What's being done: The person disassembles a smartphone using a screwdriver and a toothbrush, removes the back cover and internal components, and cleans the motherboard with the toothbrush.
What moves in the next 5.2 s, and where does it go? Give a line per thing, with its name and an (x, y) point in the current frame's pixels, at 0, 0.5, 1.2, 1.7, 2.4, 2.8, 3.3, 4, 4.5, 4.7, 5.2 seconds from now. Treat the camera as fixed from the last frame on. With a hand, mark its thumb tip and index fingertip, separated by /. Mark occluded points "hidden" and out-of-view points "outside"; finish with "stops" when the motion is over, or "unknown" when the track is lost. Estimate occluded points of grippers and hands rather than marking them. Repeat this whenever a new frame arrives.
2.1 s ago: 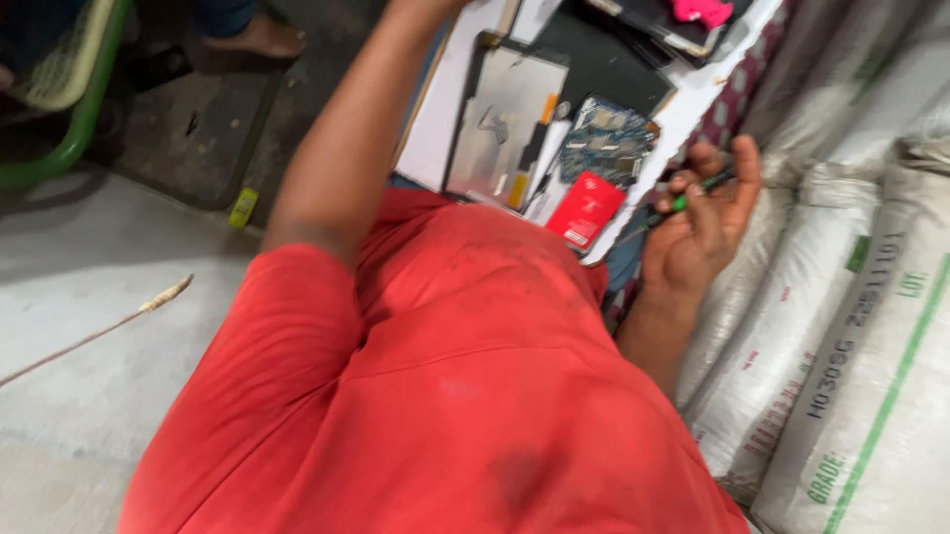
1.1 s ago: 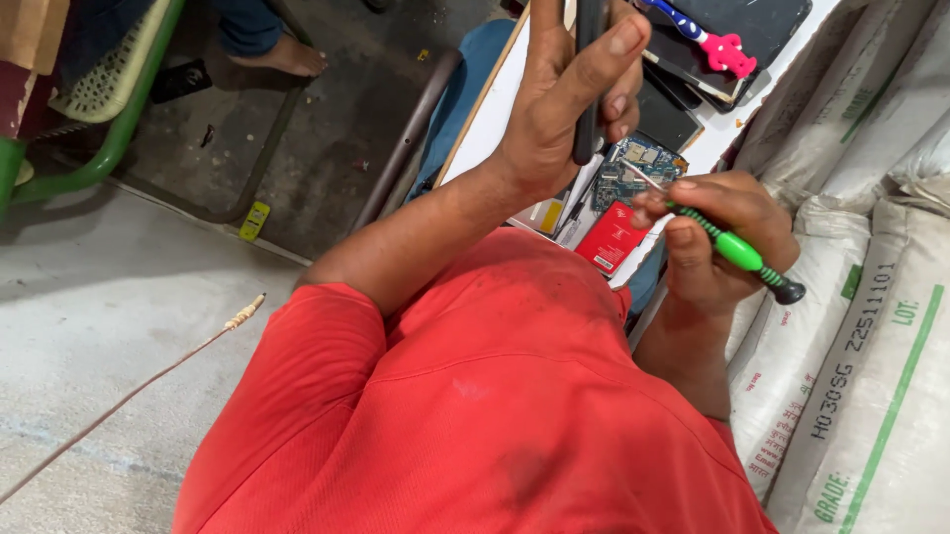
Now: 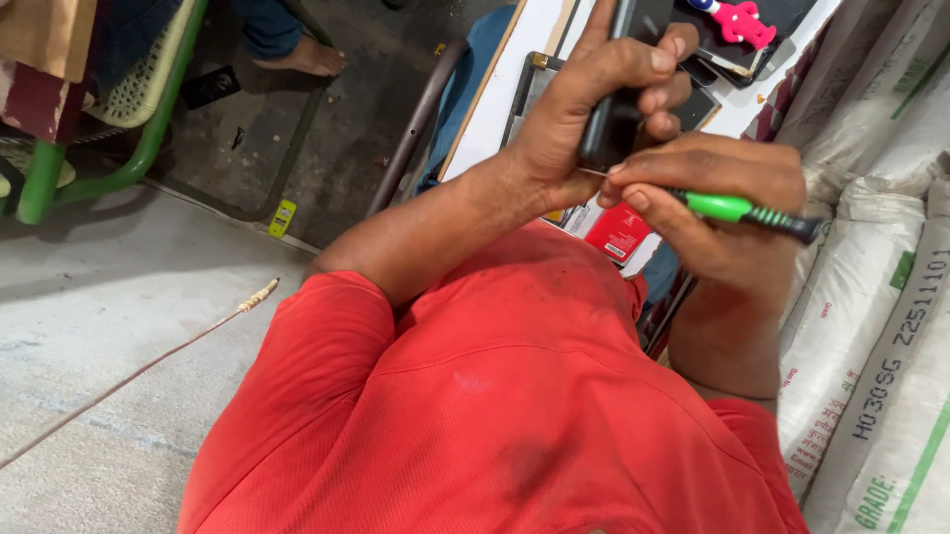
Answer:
black Samsung phone: (623, 82) (499, 79) (578, 126) (584, 203) (601, 223) (594, 223) (572, 230) (590, 189) (613, 129) (587, 111) (527, 114)
green and black screwdriver: (712, 206) (769, 213) hidden hidden (468, 198) stops
left hand: (646, 49)/(658, 24) (451, 17)/(507, 56) (601, 156)/(553, 79) (588, 232)/(602, 218) (607, 225)/(629, 147) (591, 231)/(600, 164) (570, 219)/(579, 160) (610, 146)/(638, 143) (608, 131)/(618, 97) (578, 75)/(607, 76) (535, 82)/(544, 103)
right hand: (649, 186)/(641, 168) (727, 213)/(731, 209) (643, 173)/(642, 137) (616, 184)/(616, 156) (641, 149)/(655, 139) (632, 148)/(647, 147) (587, 146)/(611, 163) (654, 111)/(650, 137) (591, 160)/(630, 130) (603, 106)/(647, 62) (613, 93)/(646, 44)

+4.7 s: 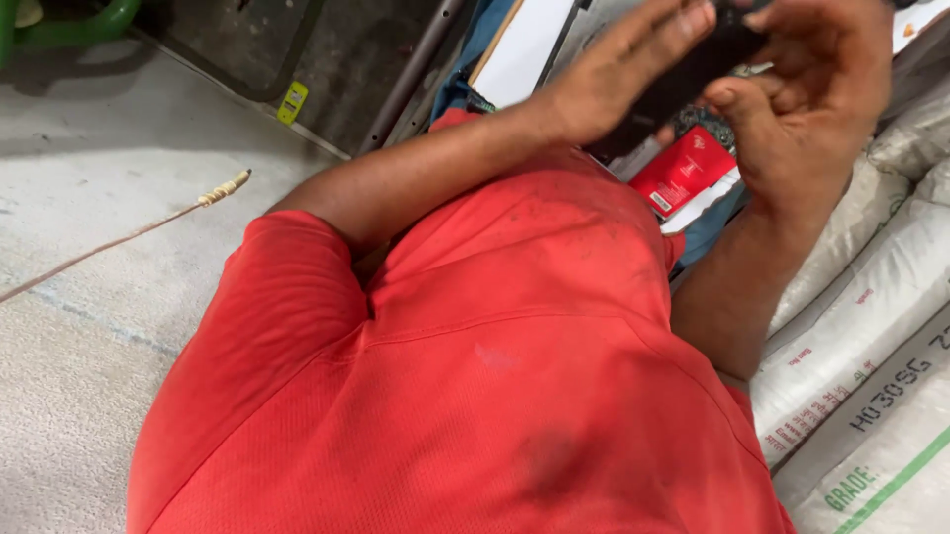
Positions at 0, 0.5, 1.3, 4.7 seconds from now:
black Samsung phone: (683, 77) (599, 57) hidden (633, 97)
black phone back cover: hidden (680, 80) (740, 79) (629, 92)
green and black screwdriver: (508, 152) (508, 152) (554, 118) (645, 173)
left hand: (686, 26)/(721, 29) (619, 16)/(622, 44) unknown
right hand: (709, 78)/(787, 23) (726, 59)/outside (569, 132)/(577, 111) (634, 171)/(685, 113)

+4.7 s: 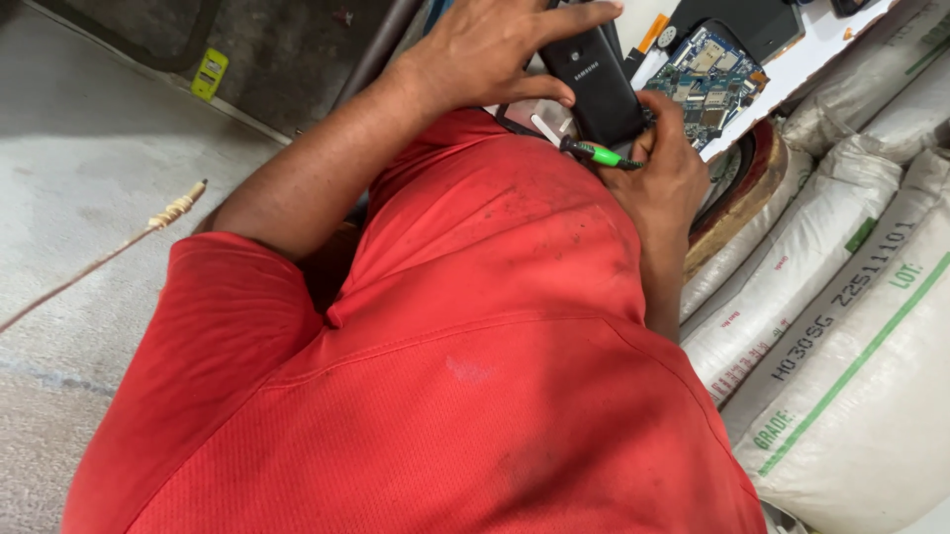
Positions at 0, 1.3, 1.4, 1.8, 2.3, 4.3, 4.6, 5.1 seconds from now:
black Samsung phone: (594, 77) (635, 89) (637, 83) (634, 85) (655, 113) hidden hidden hidden
green and black screwdriver: (603, 154) (778, 117) (779, 114) (791, 117) (800, 201) (803, 151) (820, 131) (792, 128)
silver-backed display panel with black frame: (644, 30) (644, 30) (644, 30) (644, 30) (644, 30) hidden (578, 9) (620, 15)
left hand: (570, 102)/(610, 9) (618, 62)/(632, 45) (617, 63)/(633, 48) (625, 45)/(634, 34) (637, 72)/(645, 68) unknown
right hand: (593, 153)/(644, 95) (680, 104)/(690, 85) (692, 103)/(687, 86) (698, 102)/(706, 79) (660, 128)/(686, 112) (696, 143)/(753, 132) (699, 131)/(755, 126) (709, 128)/(734, 140)

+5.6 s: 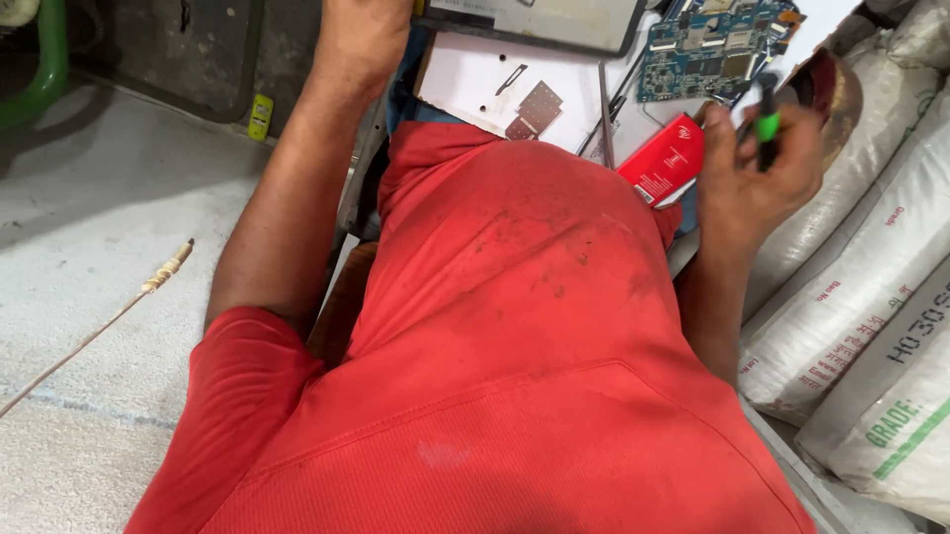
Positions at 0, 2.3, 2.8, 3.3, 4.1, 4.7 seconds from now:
green and black screwdriver: (767, 128) outside stops
silver-backed display panel with black frame: (534, 12) hidden hidden hidden (682, 83) (706, 123)

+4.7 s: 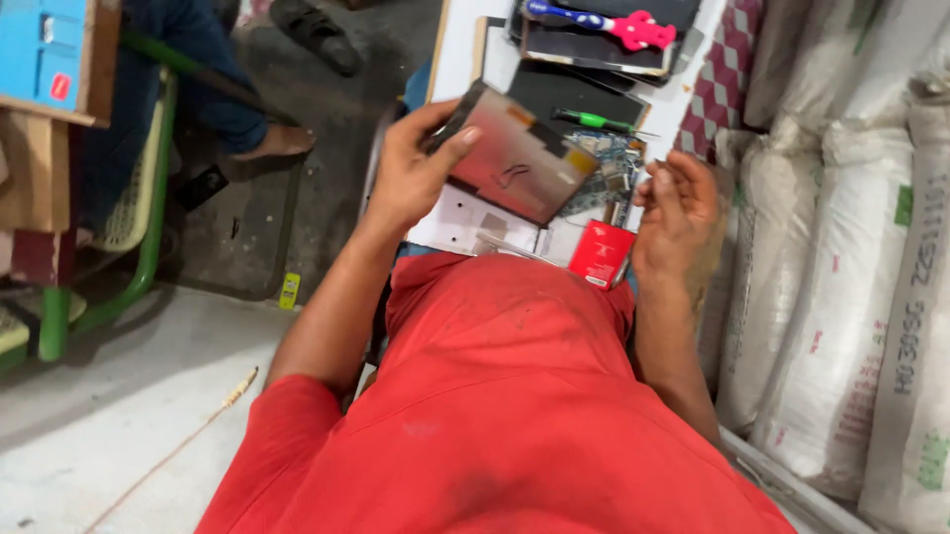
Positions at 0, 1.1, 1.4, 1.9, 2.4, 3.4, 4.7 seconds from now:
silver-backed display panel with black frame: (512, 156) (475, 205) (470, 206) (468, 208) (467, 206) (469, 193) (459, 210)
small thin metal blade: hidden (546, 129) (538, 128) (541, 135) (538, 130) (528, 130) (465, 136)
left hand: (481, 138)/(478, 104) (449, 197)/(504, 112) (438, 195)/(502, 120) (434, 197)/(507, 124) (444, 196)/(508, 118) (470, 175)/(477, 104) (435, 113)/(456, 134)
right hand: (661, 179)/(672, 163) (560, 131)/(556, 123) (557, 128)/(548, 126) (562, 127)/(552, 128) (571, 134)/(541, 125) (539, 130)/(558, 107) (477, 133)/(482, 140)

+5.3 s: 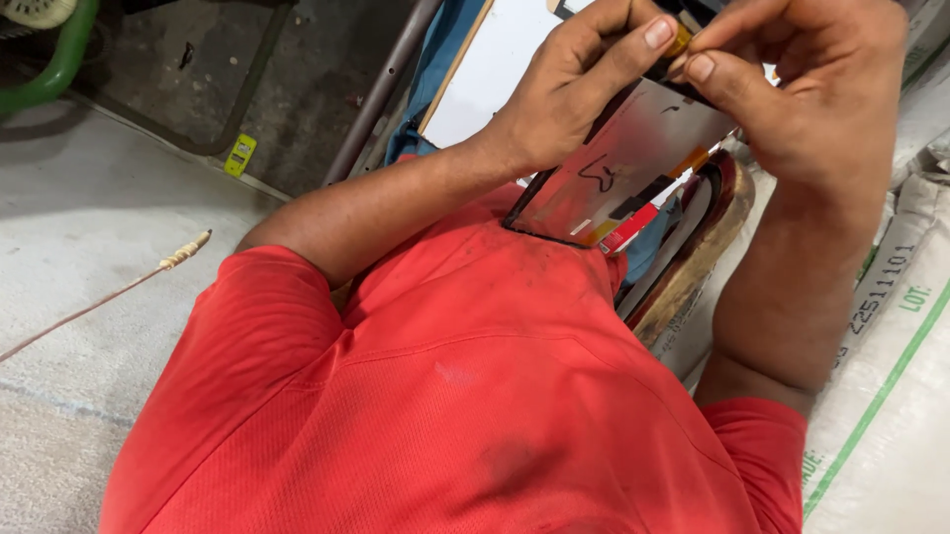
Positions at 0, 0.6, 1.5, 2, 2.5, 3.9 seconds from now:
silver-backed display panel with black frame: (620, 156) (627, 158) (640, 153) (685, 173) (692, 181) (650, 161)
small thin metal blade: (678, 62) (674, 69) (757, 140) (800, 177) (784, 192) (772, 141)
left hand: (657, 30)/(673, 63) (644, 62)/(667, 42) (630, 56)/(632, 67) (609, 124)/(617, 132) (628, 142)/(628, 154) (615, 98)/(669, 104)
right hand: (696, 55)/(710, 42) (707, 58)/(722, 27) unknown

